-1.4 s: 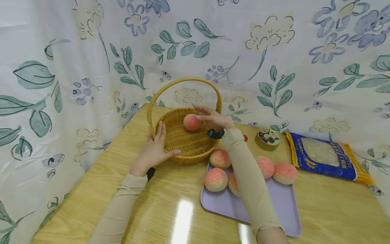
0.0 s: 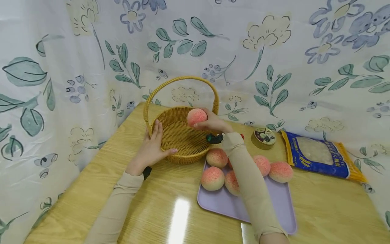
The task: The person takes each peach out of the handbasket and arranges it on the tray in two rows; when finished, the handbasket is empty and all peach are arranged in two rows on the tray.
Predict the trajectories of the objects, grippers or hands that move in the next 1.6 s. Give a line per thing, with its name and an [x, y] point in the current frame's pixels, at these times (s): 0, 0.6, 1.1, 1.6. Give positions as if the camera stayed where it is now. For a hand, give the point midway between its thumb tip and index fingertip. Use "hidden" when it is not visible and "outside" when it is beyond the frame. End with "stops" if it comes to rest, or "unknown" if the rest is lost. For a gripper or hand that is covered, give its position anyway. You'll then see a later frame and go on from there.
pink and cream peach: [197, 118] [243, 142] [263, 177] [261, 188]
right hand: [191, 117] [234, 141] [256, 175] [255, 186]

